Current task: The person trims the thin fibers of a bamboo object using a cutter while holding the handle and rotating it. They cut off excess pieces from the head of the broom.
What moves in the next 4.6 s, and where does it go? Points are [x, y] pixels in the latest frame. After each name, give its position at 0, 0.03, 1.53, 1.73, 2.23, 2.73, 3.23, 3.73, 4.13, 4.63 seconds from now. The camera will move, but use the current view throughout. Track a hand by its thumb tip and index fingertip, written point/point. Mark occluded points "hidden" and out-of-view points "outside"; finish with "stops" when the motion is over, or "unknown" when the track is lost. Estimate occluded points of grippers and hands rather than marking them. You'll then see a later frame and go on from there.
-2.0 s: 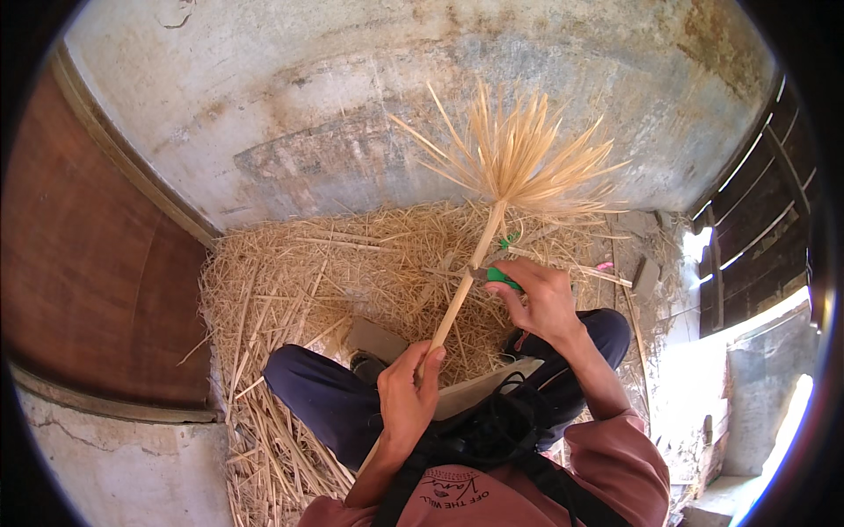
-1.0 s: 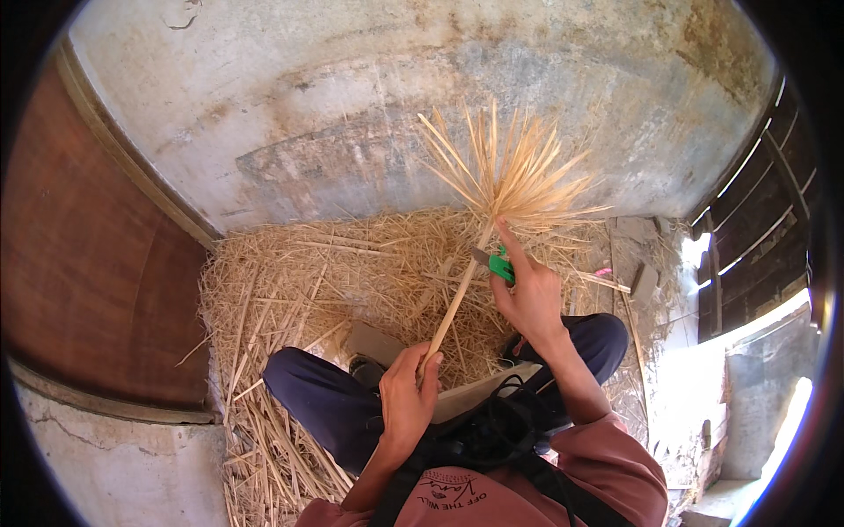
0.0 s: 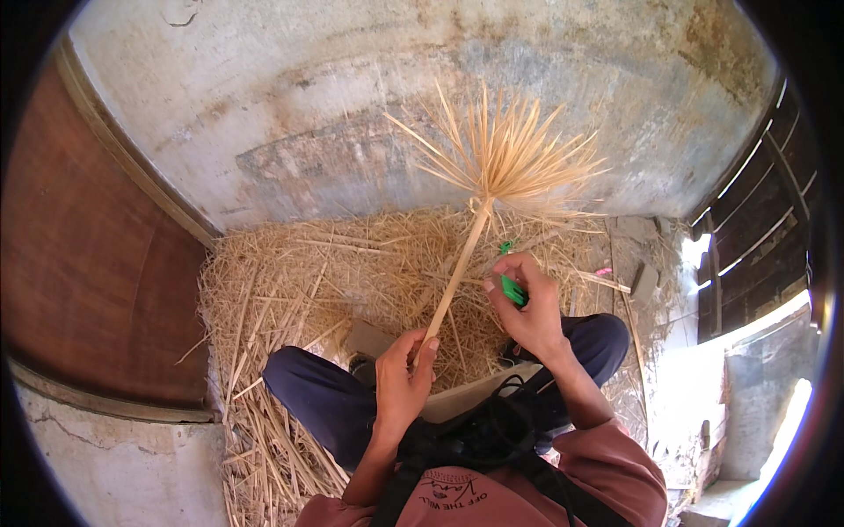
bamboo broom with frayed head: [483, 215] [484, 214] [521, 240] [509, 226] [472, 203] [451, 197] [469, 204] [486, 220] [496, 223] [513, 244]
green utility cutter: [513, 290] [515, 289] [562, 264] [570, 263] [545, 270] [553, 267] [515, 252] [544, 253] [557, 250] [563, 261]
left hand: [433, 342]/[431, 338] [434, 342]/[432, 337] [446, 351]/[441, 346] [442, 346]/[439, 344] [425, 333]/[424, 335] [414, 332]/[413, 335] [423, 337]/[421, 338] [433, 343]/[432, 346] [440, 345]/[440, 347] [434, 348]/[430, 348]
right hand: [491, 290]/[495, 265] [492, 286]/[497, 261] [524, 254]/[527, 253] [532, 250]/[535, 252] [520, 265]/[518, 258] [520, 262]/[519, 247] [489, 245]/[477, 237] [518, 245]/[508, 246] [534, 238]/[519, 241] [572, 227]/[557, 233]

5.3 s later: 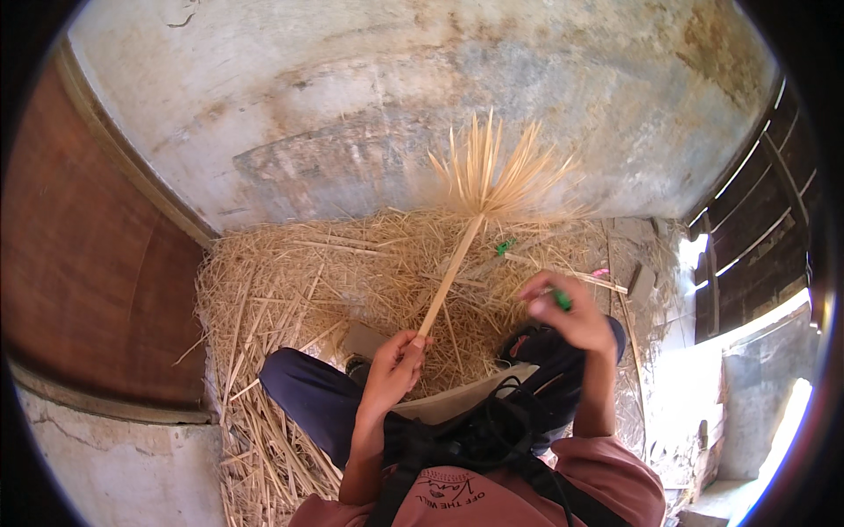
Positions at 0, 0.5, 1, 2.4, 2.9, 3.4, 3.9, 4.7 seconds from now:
bamboo broom with frayed head: [475, 227] [531, 204] [497, 179] [525, 177] [524, 168] [519, 171] [519, 174] [503, 215]
green utility cutter: [561, 300] [530, 272] [501, 318] [512, 292] [477, 327] [476, 320] [473, 324] [563, 241]
left hand: [420, 339]/[430, 344] [454, 357]/[465, 353] [445, 351]/[443, 339] [448, 353]/[450, 352] [448, 345]/[444, 337] [443, 348]/[438, 340] [437, 353]/[431, 347] [426, 382]/[425, 383]
right hand: [528, 301]/[523, 288] [496, 267]/[486, 263] [484, 327]/[489, 303] [496, 304]/[501, 281] [467, 343]/[473, 318] [467, 336]/[475, 310] [463, 336]/[471, 312] [548, 242]/[553, 232]

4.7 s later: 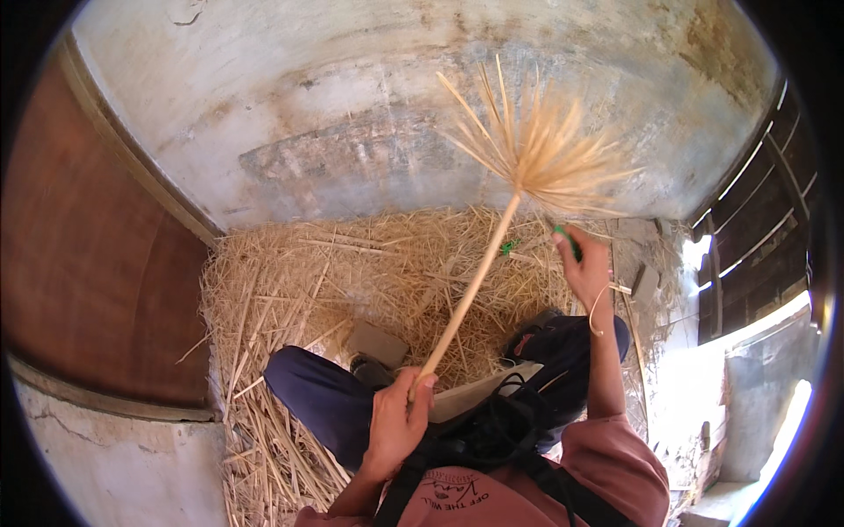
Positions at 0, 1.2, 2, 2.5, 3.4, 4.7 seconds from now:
bamboo broom with frayed head: [509, 213] [526, 165] [523, 231] [507, 193] [505, 190] [424, 179]
green utility cutter: [568, 240] [482, 326] [559, 234] [517, 281] [547, 239] [604, 246]
left hand: [432, 379]/[431, 380] [448, 346]/[450, 344] [438, 374]/[437, 380] [431, 358]/[440, 366] [433, 355]/[429, 357] [390, 337]/[399, 343]
right hand: [553, 240]/[558, 231] [470, 340]/[476, 314] [532, 245]/[535, 233] [496, 289]/[507, 273] [538, 239]/[540, 219] [577, 241]/[591, 239]

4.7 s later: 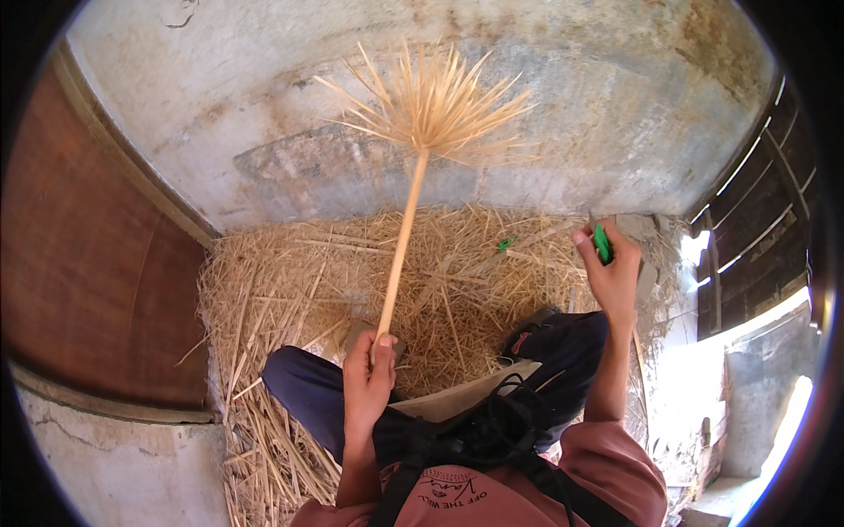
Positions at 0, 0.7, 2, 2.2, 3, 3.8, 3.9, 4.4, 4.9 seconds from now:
bamboo broom with frayed head: [418, 178] [514, 152] [508, 159] [530, 191] [519, 165] [512, 201] [513, 201] [530, 198] [525, 182]
green utility cutter: [601, 244] [467, 329] [471, 313] [561, 226] [471, 331] [526, 255] [529, 257] [511, 290] [483, 321]
left hand: [386, 337]/[395, 343] [441, 346]/[437, 335] [433, 344]/[430, 329] [434, 364]/[436, 353] [442, 346]/[439, 333] [434, 365]/[430, 362] [437, 365]/[434, 362] [440, 350]/[445, 366] [441, 344]/[440, 357]
right hand: [574, 239]/[587, 237] [459, 344]/[465, 318] [468, 316]/[473, 298] [531, 248]/[535, 238] [457, 344]/[465, 319] [513, 258]/[520, 245] [513, 260]/[519, 248] [494, 300]/[502, 282] [469, 334]/[479, 310]

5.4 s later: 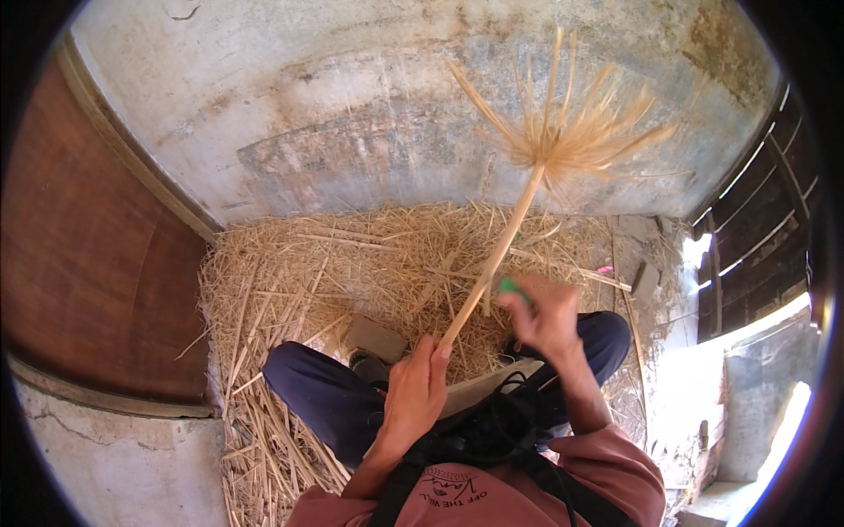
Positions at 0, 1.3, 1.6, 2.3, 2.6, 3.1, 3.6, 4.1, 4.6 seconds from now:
bamboo broom with frayed head: [531, 186] [468, 183] [493, 193] [469, 200] [473, 203] [432, 181] [497, 179] [523, 165] [521, 156]
green utility cutter: [513, 289] [530, 303] [550, 251] [585, 250] [618, 246] [618, 269] [504, 313] [496, 306] [477, 325]
left hand: [442, 348]/[439, 360] [415, 348]/[412, 356] [427, 348]/[418, 353] [397, 342]/[391, 349] [392, 339]/[385, 347] [383, 321]/[390, 352] [416, 329]/[419, 366] [438, 335]/[444, 363] [455, 339]/[456, 344]
right hand: [498, 297]/[510, 280] [507, 304]/[511, 293] [520, 252]/[533, 224] [568, 247]/[568, 247] [600, 242]/[601, 240] [594, 268]/[596, 261] [487, 326]/[495, 301] [476, 321]/[489, 298] [465, 340]/[474, 315]

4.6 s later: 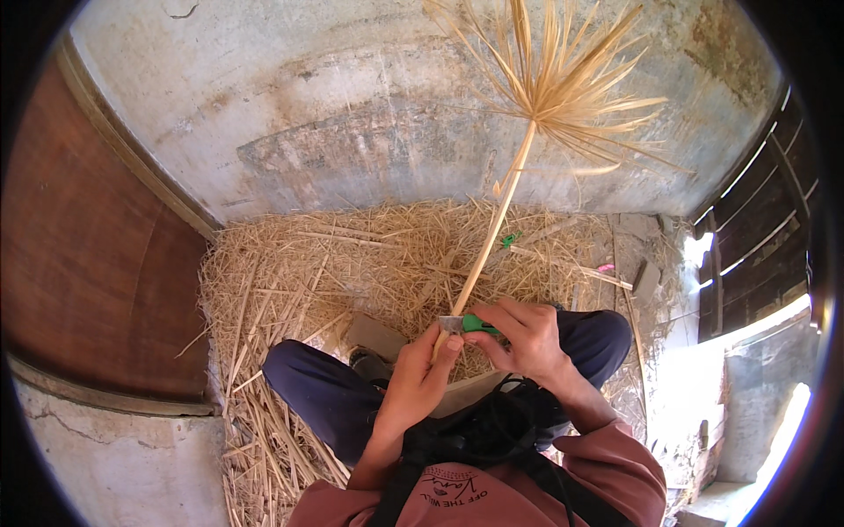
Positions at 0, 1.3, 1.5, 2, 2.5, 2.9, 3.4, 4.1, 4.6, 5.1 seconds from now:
bamboo broom with frayed head: [522, 154] [509, 187] [493, 176] [498, 182] [500, 181] [482, 179] [407, 170] [559, 160] [543, 145] [525, 136]
green utility cutter: [477, 324] [522, 278] [530, 269] [541, 244] [537, 252] [540, 257] [574, 260] [542, 259] [484, 328] [473, 326]
left hand: [455, 338]/[456, 343] [439, 342]/[438, 363] [431, 334]/[433, 355] [434, 340]/[436, 359] [432, 341]/[435, 360] [422, 337]/[427, 356] [379, 322]/[387, 345] [461, 343]/[460, 345] [457, 340]/[450, 341] [453, 331]/[440, 341]
right hand: [466, 339]/[474, 313] [503, 281]/[507, 270] [512, 277]/[515, 263] [517, 233]/[525, 218] [524, 234]/[516, 224] [520, 242]/[508, 236] [557, 256]/[560, 237] [498, 263]/[492, 247] [470, 343]/[481, 317] [463, 339]/[474, 314]

